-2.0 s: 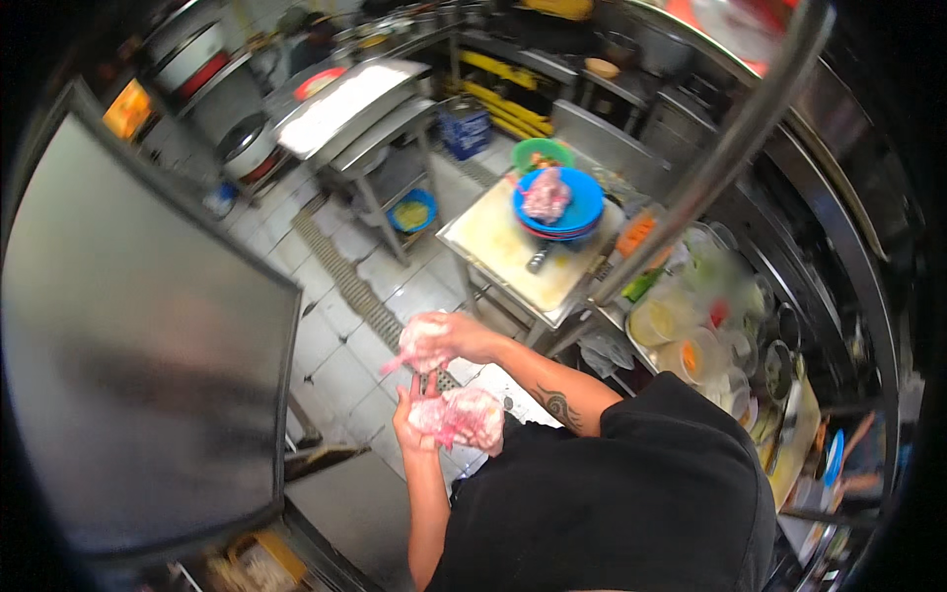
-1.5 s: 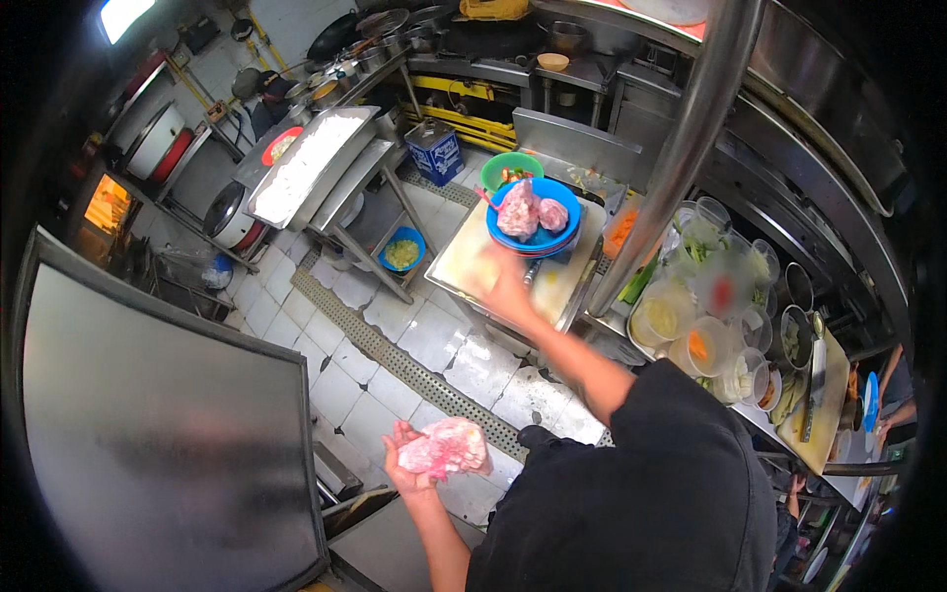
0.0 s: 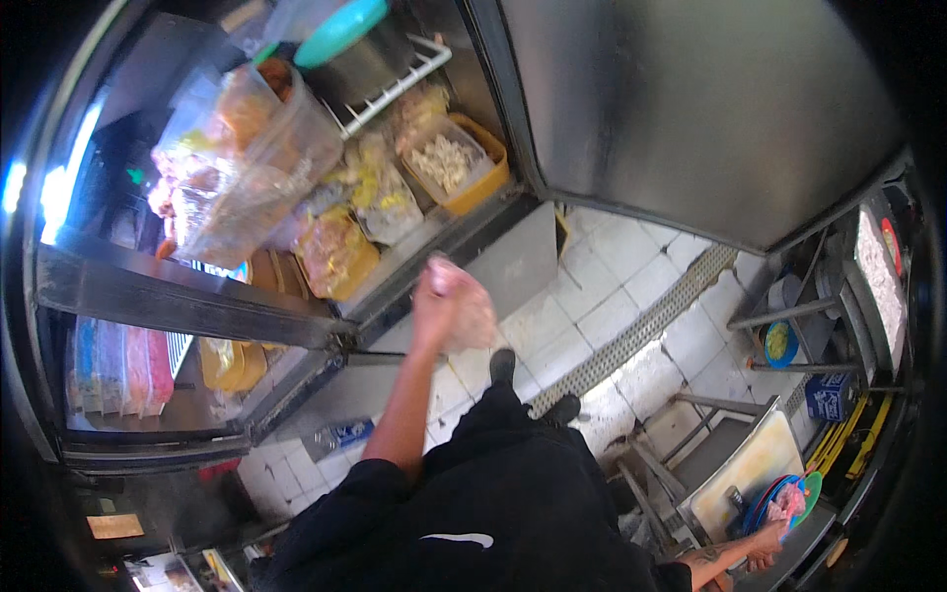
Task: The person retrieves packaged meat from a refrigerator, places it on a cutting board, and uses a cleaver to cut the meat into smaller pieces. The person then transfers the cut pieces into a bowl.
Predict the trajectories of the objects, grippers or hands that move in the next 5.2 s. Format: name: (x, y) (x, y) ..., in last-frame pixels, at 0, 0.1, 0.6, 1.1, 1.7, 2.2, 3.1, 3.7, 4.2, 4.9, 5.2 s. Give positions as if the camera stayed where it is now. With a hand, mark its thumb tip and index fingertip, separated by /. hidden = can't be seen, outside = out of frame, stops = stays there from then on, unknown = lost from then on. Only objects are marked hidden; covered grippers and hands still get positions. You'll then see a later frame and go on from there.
oblong bag of raw meat: (465, 306) (412, 312) hidden hidden hidden hidden hidden hidden hidden hidden hidden
clear tub of dark meat strips: hidden hidden hidden hidden (175, 144) (175, 144) (175, 144) (175, 144) (193, 107) (219, 75) (215, 77)
left hand: (454, 276)/(449, 272) (381, 278)/(396, 283) (254, 143)/(267, 138) (277, 134)/(279, 137) (332, 191)/(326, 193) (403, 408)/(395, 400) (322, 356)/(314, 347) (274, 299)/(261, 280) (250, 293)/(237, 279) (264, 271)/(249, 254) (258, 276)/(245, 261)
right hand: (791, 526)/(788, 545) (803, 500)/(804, 521) (623, 409)/(628, 401) (627, 410)/(635, 404) (883, 237)/(881, 235) (859, 170)/(845, 159) (296, 84)/(290, 68) (218, 79)/(225, 71) (262, 15)/(268, 8) (251, 15)/(255, 9) (231, 29)/(235, 24)

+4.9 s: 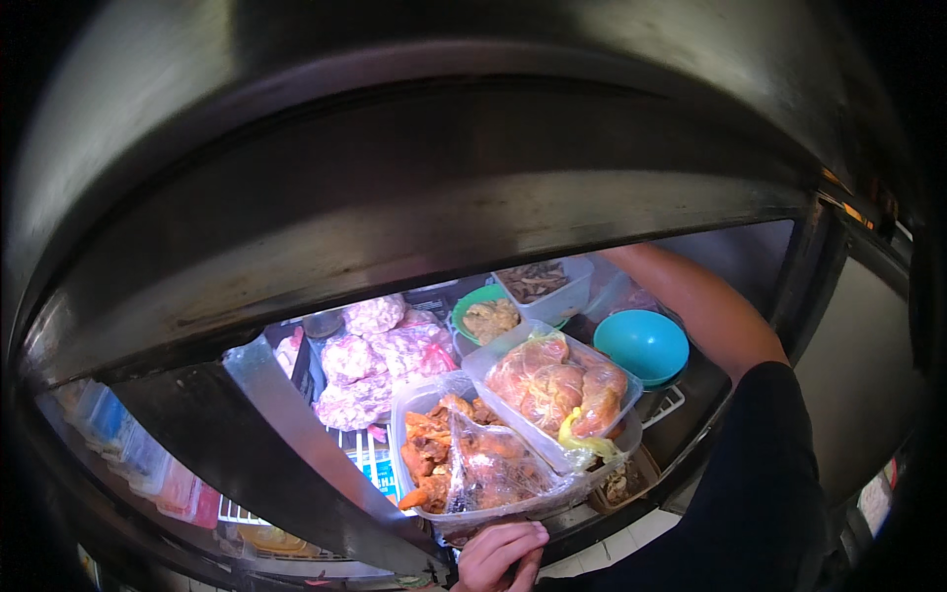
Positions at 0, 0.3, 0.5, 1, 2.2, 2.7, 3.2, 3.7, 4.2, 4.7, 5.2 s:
steel refrigerator door: (855, 363) (855, 363) (855, 363) (855, 363) (855, 363) (855, 363) (855, 363) (855, 363) (855, 363) (751, 338) (775, 439)
clear tub of cooked meat: hidden hidden hidden (436, 273) (808, 461) outside hidden hidden hidden hidden hidden
left hand: (536, 548)/(544, 536) (527, 550)/(531, 538) (527, 544)/(529, 530) (547, 538)/(548, 516) (549, 533)/(555, 521) (609, 529)/(609, 507) outside/(712, 589) outside outside outside outside
right hand: (553, 214)/(551, 207) (529, 212)/(526, 205) (480, 219)/(477, 211) (439, 229)/(434, 217) unknown

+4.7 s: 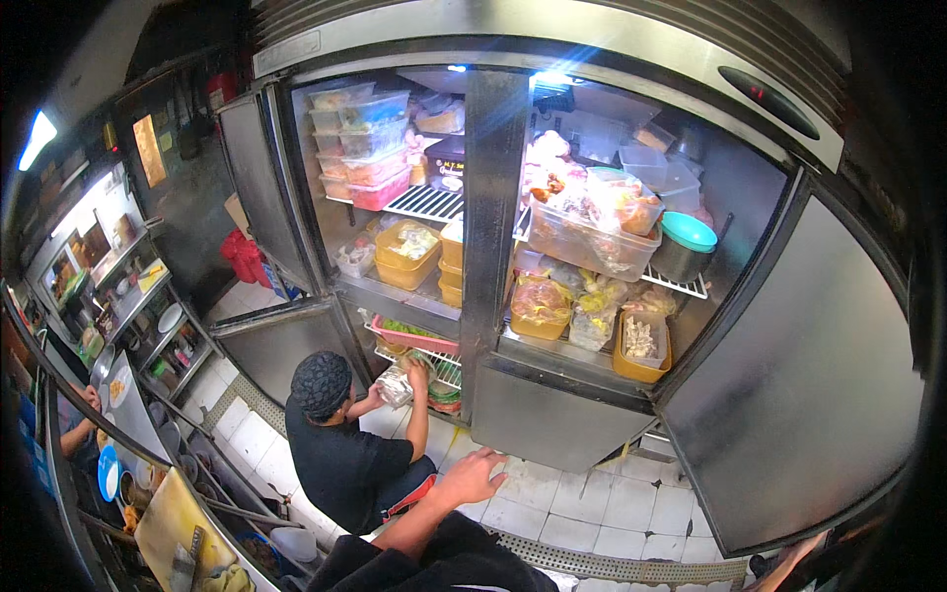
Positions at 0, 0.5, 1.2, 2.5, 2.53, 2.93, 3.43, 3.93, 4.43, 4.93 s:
steel refrigerator door: (792, 377) (719, 387) (619, 234) (744, 392) stops
left hand: (503, 477)/(503, 460) (460, 479)/(464, 464) (387, 471)/(392, 455) (568, 553)/(583, 550) (582, 566)/(597, 564) outside outside outside outside unknown
right hand: (830, 523)/(827, 525) (648, 586)/outside (493, 287)/(512, 265) outside outside outside outside outside outside outside

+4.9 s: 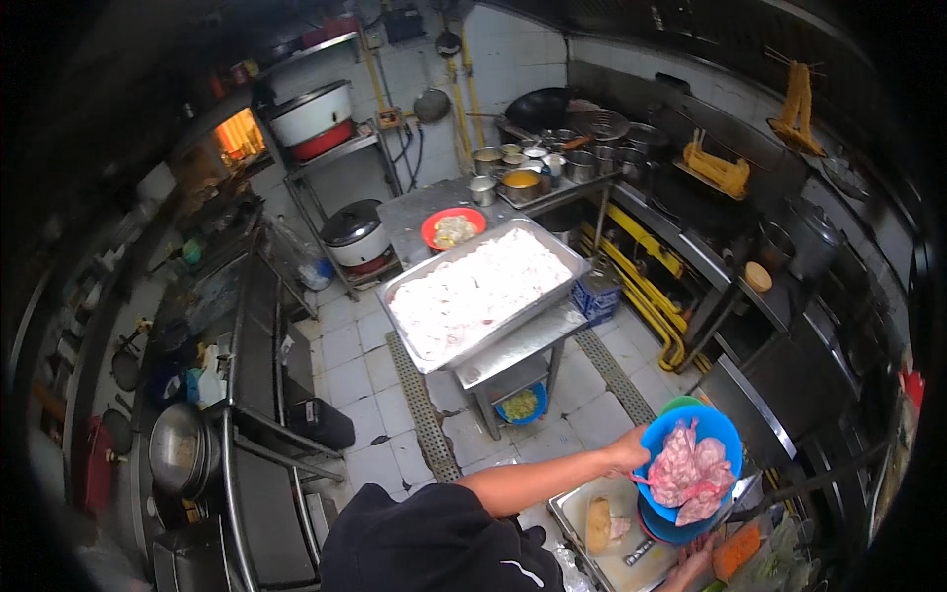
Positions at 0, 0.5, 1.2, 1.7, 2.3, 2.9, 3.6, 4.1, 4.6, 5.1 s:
knotted bag of raw meat: (675, 465) (440, 246) (402, 230) (404, 219) stops
blue plastic bowl: (691, 463) (453, 238) (400, 228) (405, 220) stops
stack of blue and red bowls: (673, 521) (673, 521) (673, 521) (673, 521) (716, 481) (749, 475) stops
steel cleaver: (638, 554) (638, 554) (638, 554) (638, 554) (638, 554) (688, 510) (632, 469) (295, 351) (208, 364) (196, 332)
left hand: (651, 455)/(669, 434) (416, 266)/(426, 251) (392, 237)/(400, 237) (384, 227)/(388, 226) (483, 308)/(488, 299) (582, 464)/(594, 460) (535, 470)/(543, 466) (360, 405)/(364, 408) (237, 387)/(238, 386) (221, 357)/(226, 358)
right hand: (718, 534)/(704, 529) (695, 541)/(698, 545) (601, 536)/(616, 546) (632, 538)/(628, 556) (697, 519)/(710, 524) (644, 534)/(652, 551) (589, 537)/(610, 525) (354, 422)/(353, 394) (247, 373)/(243, 366) (228, 305)/(227, 301)

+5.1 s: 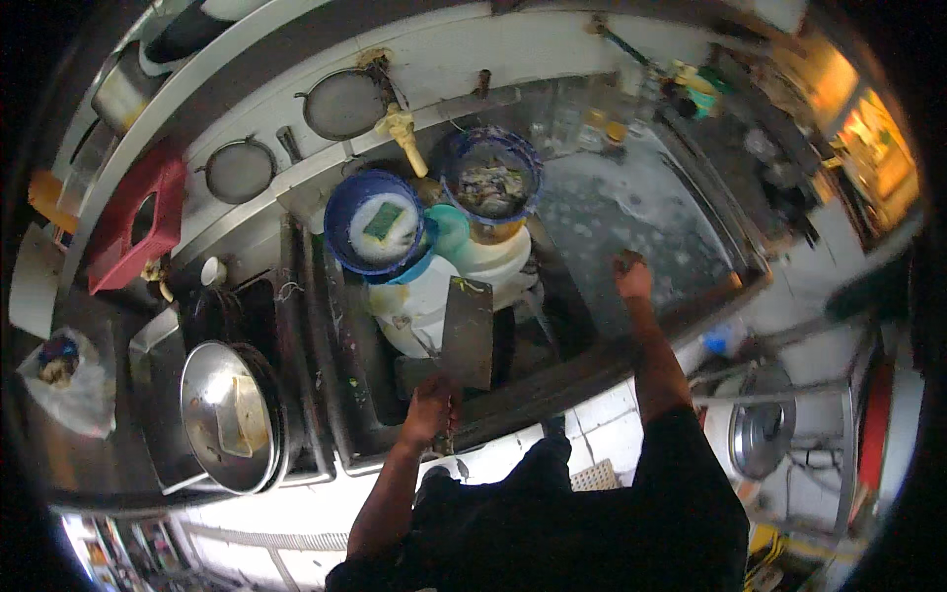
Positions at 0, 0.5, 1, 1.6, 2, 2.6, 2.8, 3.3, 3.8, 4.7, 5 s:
steel cleaver: (466, 340) (496, 293) (492, 328) (494, 301) (474, 350) (400, 434) (394, 561) outside outside outside outside
clear plastic scoop container: (529, 323) (529, 323) (529, 323) (526, 318) (523, 314) (471, 299) hidden hidden hidden hidden hidden
left hand: (453, 385)/(454, 397) (499, 333)/(505, 335) (491, 389)/(490, 393) (474, 367)/(471, 371) (473, 424)/(471, 425) (460, 481)/(445, 491) (454, 565)/(449, 577) outside outside outside outside
right hand: (615, 261)/(623, 252) (491, 340)/(466, 311) (546, 262)/(556, 239) (488, 340)/(464, 323) (529, 299)/(525, 289) (490, 306)/(491, 291) (419, 387)/(422, 378) outside outside outside outside

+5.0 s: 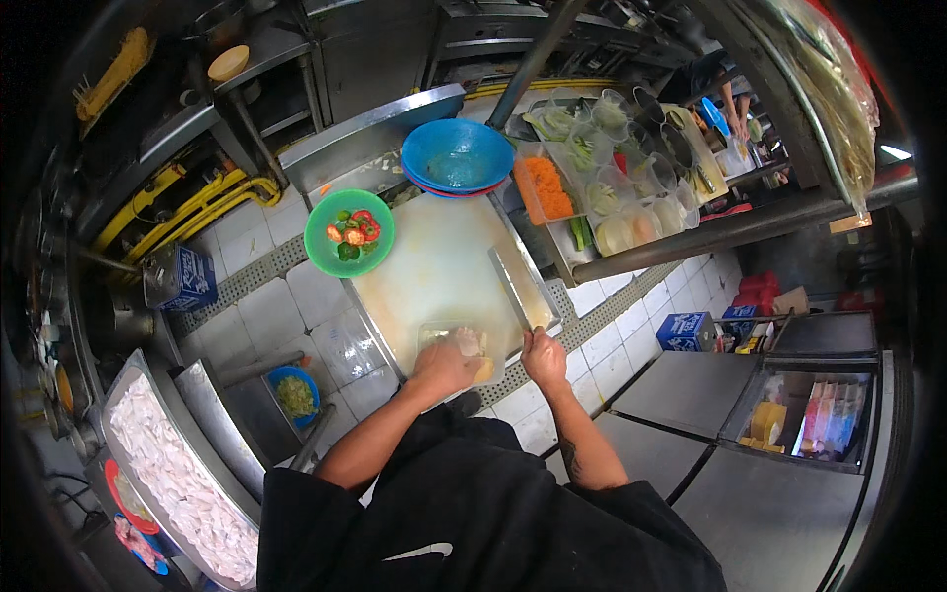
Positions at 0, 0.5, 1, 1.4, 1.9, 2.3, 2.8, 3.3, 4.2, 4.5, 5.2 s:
clear tub of cooked meat: (460, 352) (460, 352) (460, 352) (457, 354) (486, 255) (509, 261) stops
steel cleaver: (515, 290) (507, 284) (510, 288) (518, 292) (527, 307) (544, 345) (547, 343) (479, 314) (455, 287) (456, 310) (453, 322)
small chunk of cooked meat: (468, 340) (476, 315) (486, 284) (492, 300) (492, 300) (469, 277) (447, 336) (454, 333) (463, 335) stops
left hand: (473, 367)/(453, 341) (481, 337)/(452, 320) (450, 274)/(432, 254) (411, 329)/(408, 312) (432, 274)/(435, 274) (460, 280)/(437, 261) (431, 336)/(421, 329) (444, 356)/(433, 319) (460, 359)/(462, 338) (457, 360)/(462, 340) (455, 364)/(459, 352)
right hand: (527, 333)/(535, 342) (526, 325)/(533, 329) (528, 329)/(533, 334) (534, 331)/(539, 337) (539, 343)/(542, 351) (552, 379)/(554, 392) (564, 386)/(566, 399) (506, 356)/(514, 356) (488, 325)/(498, 326) (493, 350)/(504, 350) (497, 365)/(502, 366)

